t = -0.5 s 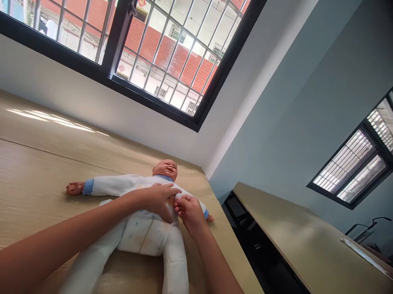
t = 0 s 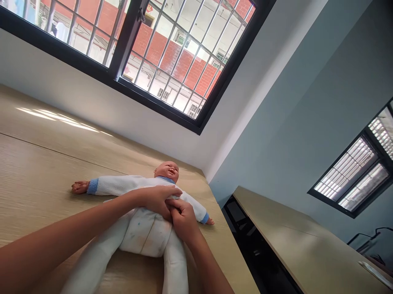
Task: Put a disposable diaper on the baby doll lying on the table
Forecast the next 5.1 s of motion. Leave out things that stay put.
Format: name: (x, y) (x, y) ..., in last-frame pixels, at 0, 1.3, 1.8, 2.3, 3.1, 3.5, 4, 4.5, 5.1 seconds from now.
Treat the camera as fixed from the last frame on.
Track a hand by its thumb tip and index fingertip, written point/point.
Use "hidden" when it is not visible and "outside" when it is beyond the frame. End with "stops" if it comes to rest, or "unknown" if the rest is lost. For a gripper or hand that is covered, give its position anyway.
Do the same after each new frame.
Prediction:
right hand: (171, 208)/(162, 209) (191, 207)/(185, 207) (180, 210)/(176, 199) (187, 209)/(185, 211) (145, 191)/(141, 189) (130, 203)/(136, 195) (137, 184)/(141, 186) (136, 193)/(134, 188) (133, 197)/(123, 203)

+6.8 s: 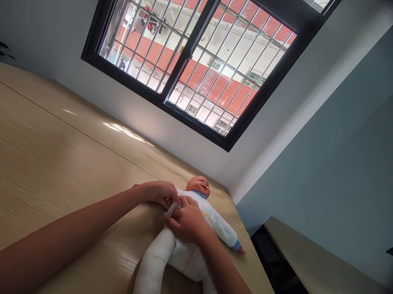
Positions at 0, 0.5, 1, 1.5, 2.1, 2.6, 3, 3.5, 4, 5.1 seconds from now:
white disposable diaper: (186, 252) (185, 248) (186, 248) (187, 247) (188, 246) (188, 244) (190, 244) (191, 244) (191, 244) (192, 240)
left hand: (176, 203)/(175, 202) (184, 208)/(182, 206) (189, 210)/(184, 209) (188, 216)/(189, 214) (187, 217)/(188, 211) (188, 216)/(188, 212) (187, 216)/(197, 222) (192, 219)/(201, 226) (194, 224)/(201, 221) (179, 213)/(183, 217)
right hand: (167, 218)/(166, 221) (184, 219)/(178, 213) (193, 219)/(187, 215) (196, 218)/(194, 216) (199, 212)/(200, 217) (199, 212)/(201, 217) (213, 216)/(213, 215) (204, 220)/(213, 228) (207, 214)/(213, 228) (211, 242)/(214, 245)

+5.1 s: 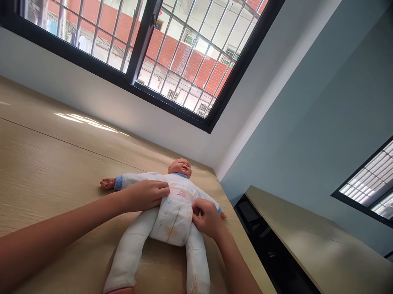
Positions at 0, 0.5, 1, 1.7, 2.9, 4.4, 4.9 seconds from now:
left hand: (159, 196)/(164, 199) (159, 194)/(163, 198) (155, 198)/(160, 198) (147, 200)/(157, 199) (161, 193)/(161, 197) (173, 200)/(179, 206) (174, 198)/(174, 202)
right hand: (193, 215)/(196, 216) (195, 214)/(197, 215) (193, 215)/(196, 217) (193, 217)/(194, 217) (193, 211)/(198, 216) (191, 206)/(179, 202) (195, 204)/(188, 202)

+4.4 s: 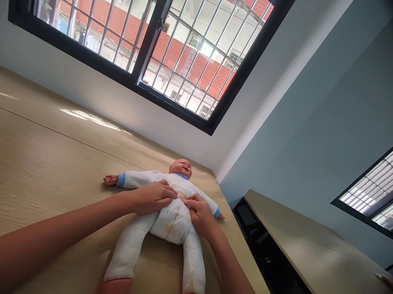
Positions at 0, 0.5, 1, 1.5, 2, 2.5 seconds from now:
left hand: (173, 199)/(178, 205) (174, 198)/(174, 202) (182, 193)/(168, 197) (168, 187)/(162, 191) (168, 186)/(165, 186) (178, 198)/(170, 197)
right hand: (190, 206)/(178, 201) (194, 204)/(187, 202) (188, 200)/(190, 206) (189, 195)/(192, 203) (184, 196)/(190, 202) (194, 196)/(195, 202)

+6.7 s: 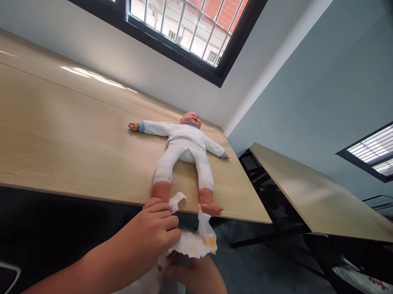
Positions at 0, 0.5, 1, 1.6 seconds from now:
white disposable diaper: (187, 243) (170, 246) (168, 243) (174, 239)
left hand: (169, 238)/(168, 251) (163, 253)/(166, 259) (157, 249)/(162, 256) (161, 244)/(170, 249)

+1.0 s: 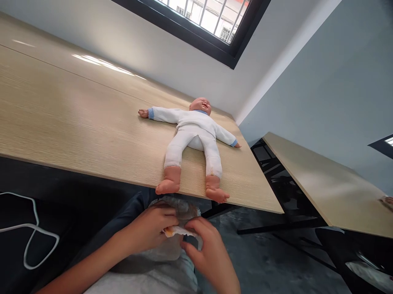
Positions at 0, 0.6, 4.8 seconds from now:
white disposable diaper: (179, 223) (184, 219) (192, 175)
baby doll in white outfit: (196, 128) (196, 128) (194, 113)
left hand: (168, 227)/(173, 233) (172, 223)/(180, 228) (214, 134)/(222, 121)
right hand: (191, 242)/(184, 234) (201, 234)/(192, 226) (196, 183)/(196, 167)

